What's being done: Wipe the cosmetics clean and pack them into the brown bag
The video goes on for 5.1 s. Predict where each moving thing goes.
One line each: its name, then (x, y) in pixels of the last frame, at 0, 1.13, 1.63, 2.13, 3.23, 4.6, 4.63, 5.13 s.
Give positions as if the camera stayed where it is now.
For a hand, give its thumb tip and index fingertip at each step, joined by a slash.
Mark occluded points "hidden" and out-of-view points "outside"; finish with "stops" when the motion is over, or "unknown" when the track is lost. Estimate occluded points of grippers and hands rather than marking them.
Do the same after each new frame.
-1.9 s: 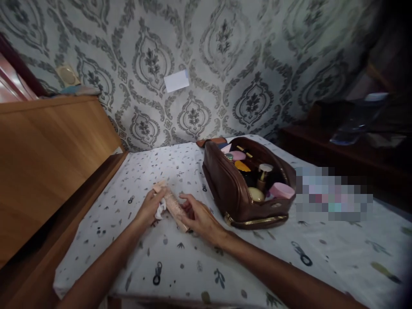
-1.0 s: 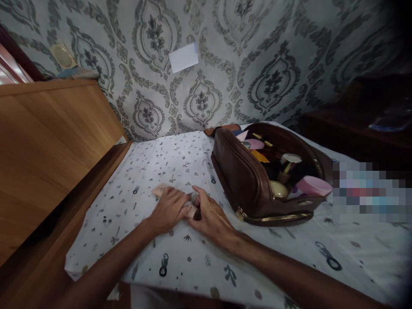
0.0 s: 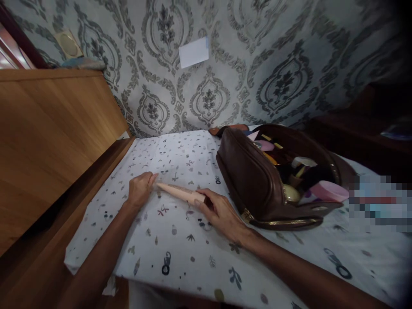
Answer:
beige cosmetic tube: (183, 194) (181, 196) (184, 188) (192, 171) (176, 193) (183, 179) (184, 180) (177, 190)
white wipe: (155, 184) hidden hidden (202, 201) (153, 190) (194, 193) (193, 194) (176, 191)
right hand: (198, 200)/(195, 194) (195, 198)/(196, 205) (195, 198)/(198, 198) (202, 190)/(197, 188) (192, 203)/(192, 213) (198, 201)/(195, 195) (199, 197)/(196, 195) (186, 218)/(193, 211)

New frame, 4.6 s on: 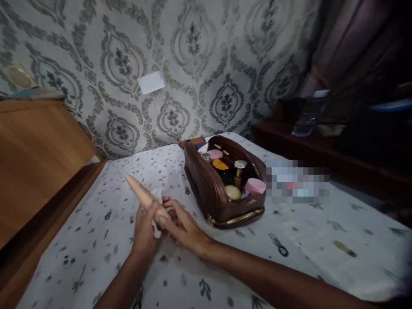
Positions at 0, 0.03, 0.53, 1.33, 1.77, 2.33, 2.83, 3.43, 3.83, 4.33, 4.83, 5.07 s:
beige cosmetic tube: (145, 198) (146, 199) (142, 210) (151, 215) (149, 212) (145, 217) (149, 209) (149, 203) (154, 212) (157, 212) (170, 224) (178, 254)
white wipe: (157, 210) (157, 211) (143, 211) (148, 191) (140, 185) (125, 214) (127, 214) (161, 211) (135, 205) (139, 221) (141, 204) (150, 223)
left hand: (161, 200)/(163, 199) (160, 200)/(164, 198) (139, 196)/(142, 197) (143, 203)/(152, 202) (136, 191)/(144, 190) (120, 184)/(117, 200) (118, 187)/(118, 203) (161, 220)/(166, 210) (132, 202)/(134, 197) (139, 195)/(139, 204) (133, 194)/(140, 185) (154, 219)/(160, 216)
right hand: (159, 217)/(160, 211) (159, 214)/(160, 211) (151, 238)/(162, 228) (156, 218)/(161, 222) (156, 217)/(158, 222) (153, 226)/(158, 229) (163, 206)/(161, 208) (161, 212)/(157, 212) (160, 216)/(156, 204) (154, 228)/(154, 210) (158, 216)/(160, 219) (158, 248)/(155, 249)

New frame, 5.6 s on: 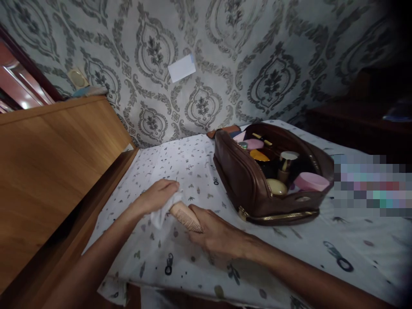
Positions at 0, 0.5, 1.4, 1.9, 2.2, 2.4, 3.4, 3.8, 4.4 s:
beige cosmetic tube: (195, 224) (199, 215) (195, 222) (196, 223) (196, 223) (195, 224) (194, 224) (194, 224) (199, 228)
white wipe: (164, 210) (162, 213) (158, 219) (159, 218) (158, 218) (155, 222) (150, 226) (150, 226) (158, 226)
right hand: (188, 235)/(191, 226) (182, 224)/(181, 212) (181, 238)/(182, 224) (181, 237)/(182, 225) (181, 238)/(182, 225) (182, 240)/(182, 227) stops

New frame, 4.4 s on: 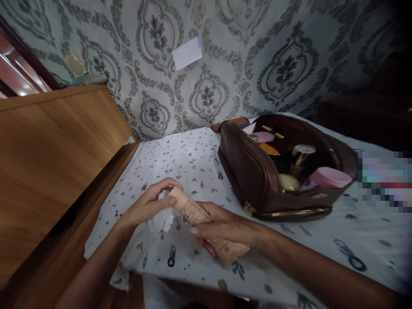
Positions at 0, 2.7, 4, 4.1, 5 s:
beige cosmetic tube: (205, 223) (200, 198) (182, 204) stops
white wipe: (162, 220) (209, 221) (173, 218) (171, 218) (165, 213)
left hand: (178, 197)/(182, 192) (204, 206)/(201, 194) (172, 220)/(169, 216) (169, 221)/(166, 215) (156, 207)/(153, 215)
right hand: (189, 234)/(187, 223) (202, 184)/(190, 190) (197, 192)/(194, 188) stops

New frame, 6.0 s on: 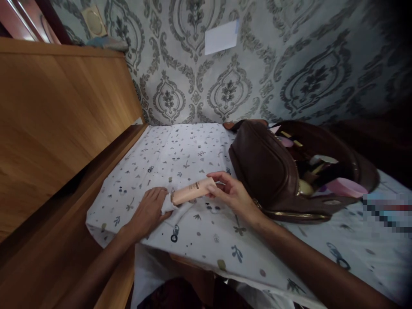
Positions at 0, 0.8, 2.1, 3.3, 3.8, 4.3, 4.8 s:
beige cosmetic tube: (192, 191) (205, 216) (197, 210) hidden outside (360, 139) (353, 145)
white wipe: (168, 204) (230, 208) (175, 220) hidden (221, 199) (223, 206) (221, 207)
left hand: (168, 208)/(171, 195) (223, 204)/(227, 179) (180, 213)/(175, 209) unknown
right hand: (206, 186)/(207, 180) (214, 211)/(207, 199) (228, 216)/(226, 202) unknown

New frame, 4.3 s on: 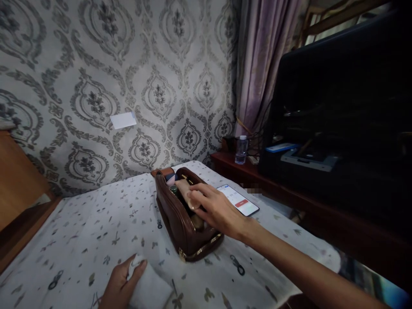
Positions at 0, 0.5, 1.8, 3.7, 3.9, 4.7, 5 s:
beige cosmetic tube: (186, 194) (187, 196) (196, 199) (196, 199) (196, 199) (196, 199) hidden
white wipe: (148, 283) (147, 285) (163, 203) (158, 171) (160, 175) hidden hidden
left hand: (148, 257)/(146, 272) (148, 257)/(149, 264) (167, 186)/(162, 176) (166, 162)/(164, 161) (166, 171)/(169, 164) (175, 174)/(183, 170) (174, 179)/(182, 173)
right hand: (193, 205)/(188, 204) (196, 217)/(188, 209) (195, 168)/(184, 179) (174, 199)/(179, 170) (172, 200)/(183, 165) (182, 201)/(181, 179) (207, 183)/(194, 178)

